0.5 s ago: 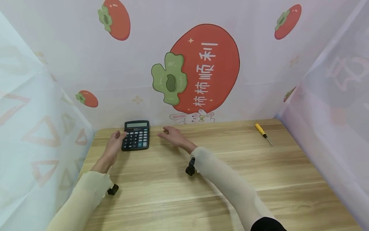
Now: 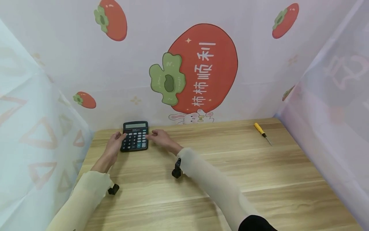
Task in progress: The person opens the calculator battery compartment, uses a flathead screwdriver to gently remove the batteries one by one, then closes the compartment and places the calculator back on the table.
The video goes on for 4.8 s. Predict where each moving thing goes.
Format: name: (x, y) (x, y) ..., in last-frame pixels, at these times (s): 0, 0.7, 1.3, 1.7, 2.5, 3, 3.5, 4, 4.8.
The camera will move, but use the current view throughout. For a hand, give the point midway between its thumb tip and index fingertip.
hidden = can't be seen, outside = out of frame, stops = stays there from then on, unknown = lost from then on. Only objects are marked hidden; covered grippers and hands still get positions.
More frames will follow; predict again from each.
black desktop calculator: (135, 136) (135, 137) (136, 136) (139, 134) (152, 135) (165, 139) (175, 144) (179, 148) (180, 150)
left hand: (116, 133) (119, 135) (121, 138) (123, 136) (137, 137) (151, 142) (160, 149) (165, 152) (165, 154)
right hand: (146, 134) (141, 136) (143, 137) (146, 136) (160, 137) (173, 140) (182, 146) (187, 151) (188, 152)

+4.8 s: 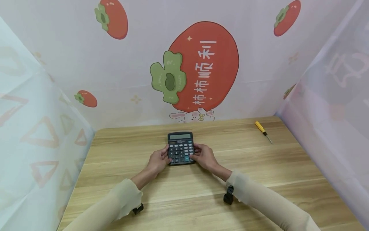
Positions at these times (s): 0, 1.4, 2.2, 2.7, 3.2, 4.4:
black desktop calculator: (181, 148) (181, 148) (181, 148) (182, 145) (184, 142) (184, 141)
left hand: (166, 153) (167, 154) (169, 153) (168, 150) (169, 147) (174, 148)
right hand: (189, 151) (186, 135) (186, 135) (187, 132) (189, 129) (188, 126)

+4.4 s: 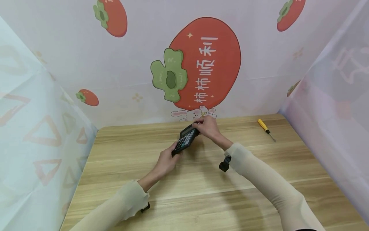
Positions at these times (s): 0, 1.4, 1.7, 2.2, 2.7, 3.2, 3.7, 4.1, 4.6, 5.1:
black desktop calculator: (185, 140) (181, 134) (181, 135) (184, 139) (187, 143) (187, 147) (187, 149) stops
small black battery cover: hidden (188, 128) (188, 129) (193, 134) (192, 136) (190, 139) (188, 140) (187, 141) stops
left hand: (176, 147) (179, 144) (178, 145) (173, 143) (175, 149) (177, 155) (175, 157) stops
right hand: (189, 124) (188, 125) (189, 126) (191, 128) (190, 128) (186, 131) (184, 132) (182, 133) stops

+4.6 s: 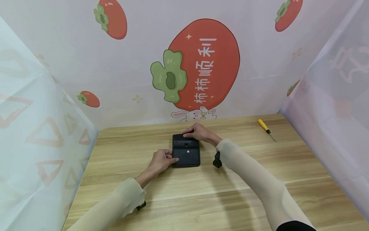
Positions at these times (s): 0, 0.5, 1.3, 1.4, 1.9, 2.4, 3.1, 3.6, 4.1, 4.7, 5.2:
left hand: (174, 157) (173, 158) (172, 159) (172, 159) (172, 159) (172, 159) (170, 155) (172, 148) (175, 147) (176, 148) (178, 150)
right hand: (180, 135) (180, 135) (179, 137) (179, 137) (179, 137) (178, 138) (179, 137) (179, 137) (179, 140) (179, 145) (180, 145)

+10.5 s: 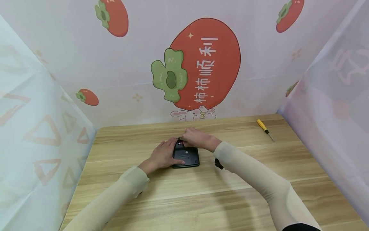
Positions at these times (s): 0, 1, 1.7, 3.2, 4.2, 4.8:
small black battery cover: (182, 141) (184, 139) (188, 135) (207, 130) (222, 129) (226, 132)
right hand: (181, 145) (182, 143) (188, 139) (205, 134) (222, 133) (225, 135)

